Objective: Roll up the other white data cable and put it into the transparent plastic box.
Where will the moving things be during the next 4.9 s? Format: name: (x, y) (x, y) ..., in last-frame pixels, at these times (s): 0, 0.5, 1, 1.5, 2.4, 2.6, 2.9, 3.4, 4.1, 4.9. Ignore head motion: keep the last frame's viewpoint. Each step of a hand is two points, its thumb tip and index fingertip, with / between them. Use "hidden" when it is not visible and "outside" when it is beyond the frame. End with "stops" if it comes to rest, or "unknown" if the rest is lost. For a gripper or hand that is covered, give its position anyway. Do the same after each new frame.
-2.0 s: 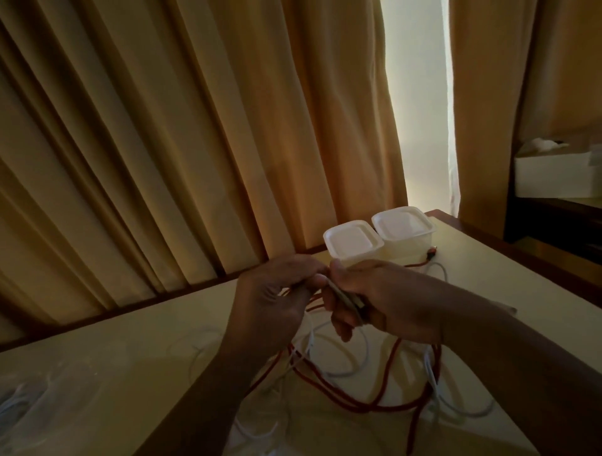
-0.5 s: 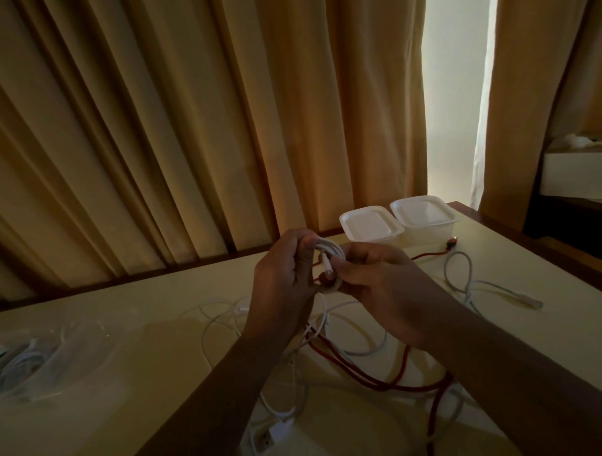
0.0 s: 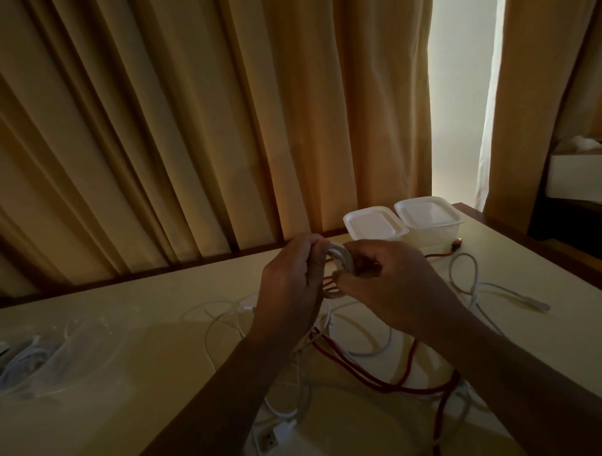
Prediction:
white data cable: (339, 266) (335, 265) (325, 262) (337, 260) (340, 265) (344, 264) (350, 280) (365, 273) (345, 280) (355, 273)
left hand: (323, 240)/(330, 243) (311, 238)/(322, 244) (300, 233)/(316, 238) (313, 234)/(323, 234) (319, 240)/(328, 241) (323, 245)/(336, 243) (334, 249)/(341, 243) (350, 262)/(355, 252) (337, 253)/(331, 247) (345, 255)/(348, 254)
right hand: (332, 273)/(328, 256) (364, 255)/(360, 248) (365, 243)/(362, 237) (346, 282)/(325, 265) (338, 274)/(346, 227) (332, 271)/(326, 247) (342, 242)/(339, 235) (376, 218)/(367, 220) (345, 255)/(338, 266) (357, 245)/(350, 251)

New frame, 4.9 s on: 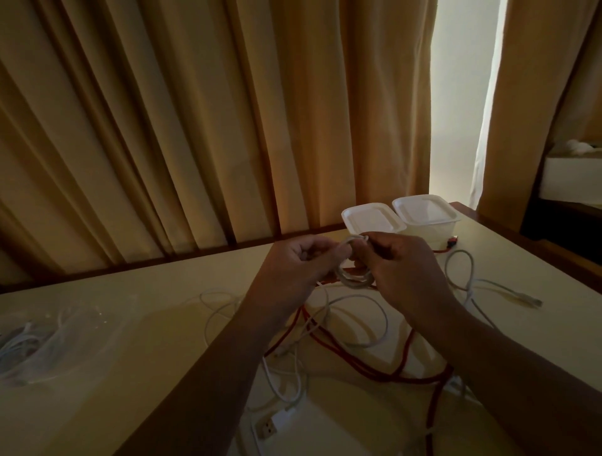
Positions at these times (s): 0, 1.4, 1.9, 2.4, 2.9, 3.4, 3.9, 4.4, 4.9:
white data cable: (355, 265) (349, 264) (348, 262) (337, 253) (335, 250) (232, 247) (49, 313) (96, 333) (111, 325)
left hand: (346, 247)/(349, 247) (333, 240)/(349, 239) (330, 242)/(336, 232) (311, 239)/(323, 241) (306, 230)/(320, 234) (222, 236)/(226, 231) (32, 307)/(39, 303) (92, 314)/(91, 312) (111, 311)/(109, 310)
right hand: (357, 238)/(350, 244) (359, 241)/(336, 249) (345, 241)/(331, 250) (350, 235)/(352, 233) (354, 233)/(353, 236) (239, 240)/(252, 237) (80, 300)/(84, 292) (113, 331)/(117, 317) (115, 338)/(115, 316)

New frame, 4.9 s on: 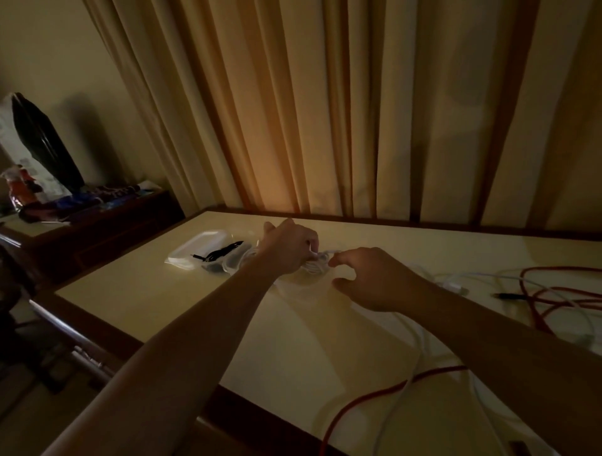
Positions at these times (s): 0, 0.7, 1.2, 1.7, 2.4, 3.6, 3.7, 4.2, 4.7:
long white data cable: (417, 362) (417, 362) (495, 345) (553, 265) outside hidden hidden hidden hidden
left hand: (316, 252)/(314, 250) (316, 231)/(331, 225) (454, 303)/(453, 283) (478, 245)/(481, 253) (593, 128)/(594, 142) outside outside outside outside
right hand: (332, 277)/(328, 258) (371, 250)/(360, 231) (475, 304)/(471, 282) (539, 231)/(543, 234) outside outside outside outside outside

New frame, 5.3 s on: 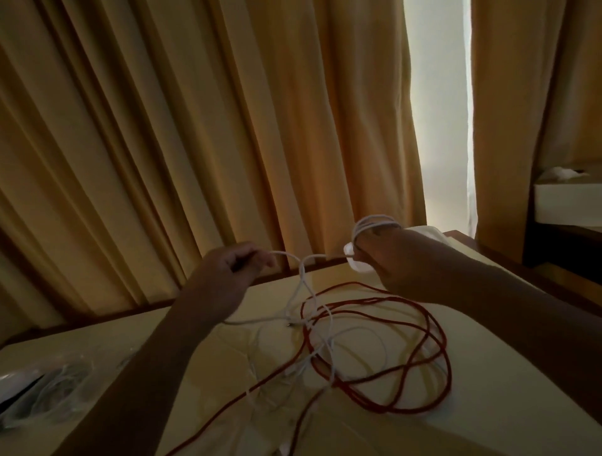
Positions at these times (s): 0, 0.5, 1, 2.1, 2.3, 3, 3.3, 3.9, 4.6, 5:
long white data cable: (357, 240) (370, 203) (369, 195) (372, 249) (393, 248) (405, 257) (406, 266) (399, 267) (380, 267) (379, 263)
left hand: (264, 251)/(276, 263) (276, 245)/(288, 245) (282, 273)/(292, 270) (318, 270)/(319, 252) (326, 282)/(331, 272) (310, 283)/(317, 284) (330, 294)/(339, 288) (319, 287)/(319, 295) (316, 294)/(305, 276) (321, 294)/(323, 279)
right hand: (369, 267)/(358, 256) (350, 216)/(356, 228) (357, 209)/(365, 214) (380, 238)/(383, 260) (386, 250)/(406, 266) (398, 251)/(409, 271) (401, 254)/(399, 277) (410, 254)/(401, 266) (408, 254)/(399, 261) (406, 253)/(393, 272)

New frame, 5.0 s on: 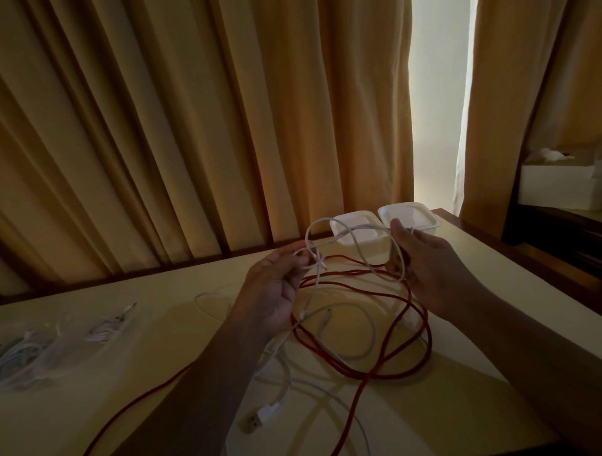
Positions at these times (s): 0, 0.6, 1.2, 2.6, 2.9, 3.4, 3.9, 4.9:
long white data cable: (367, 233) (372, 242) (372, 255) (416, 211) (390, 211) (437, 215) (433, 220) (402, 197)
left hand: (305, 262)/(309, 248) (328, 261)/(323, 251) (346, 273)/(343, 262) (306, 211)/(295, 190) (392, 230)/(392, 227) (312, 210)/(323, 223) (242, 251)/(242, 247) (373, 236)/(377, 252)
right hand: (396, 223)/(380, 242) (354, 250)/(379, 259) (374, 230)/(386, 260) (399, 209)/(408, 222) (393, 206)/(390, 226) (418, 218)/(428, 228) (425, 218)/(433, 238) (370, 229)/(366, 227)

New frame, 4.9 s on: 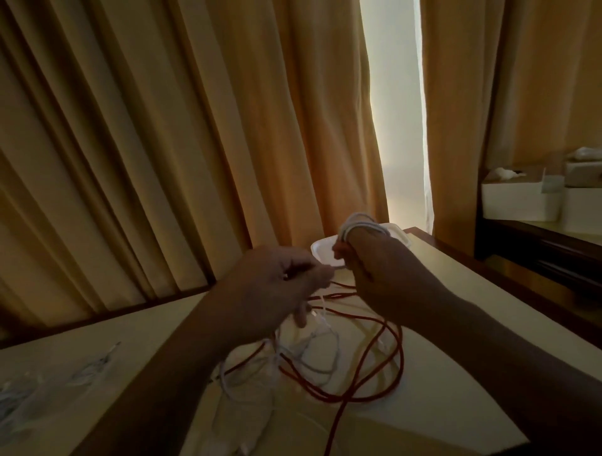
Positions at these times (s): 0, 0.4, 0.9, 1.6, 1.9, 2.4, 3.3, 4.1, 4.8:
long white data cable: (359, 228) (348, 229) (326, 249) (286, 304) (321, 259) (314, 268) (293, 283) (283, 286) (291, 291)
left hand: (334, 265)/(339, 280) (350, 290)/(361, 306) (298, 288)/(296, 290) (252, 276)/(261, 276) (322, 306)/(330, 288) (289, 291)/(293, 297) (291, 309)/(307, 297) (262, 266)/(276, 274) (270, 270)/(284, 275)
right hand: (337, 257)/(332, 255) (350, 222)/(327, 257) (313, 258)/(315, 275) (291, 286)/(293, 311) (321, 241)/(300, 258) (303, 278)/(303, 292) (311, 251)/(305, 280) (297, 275)/(285, 272) (300, 280)/(283, 274)

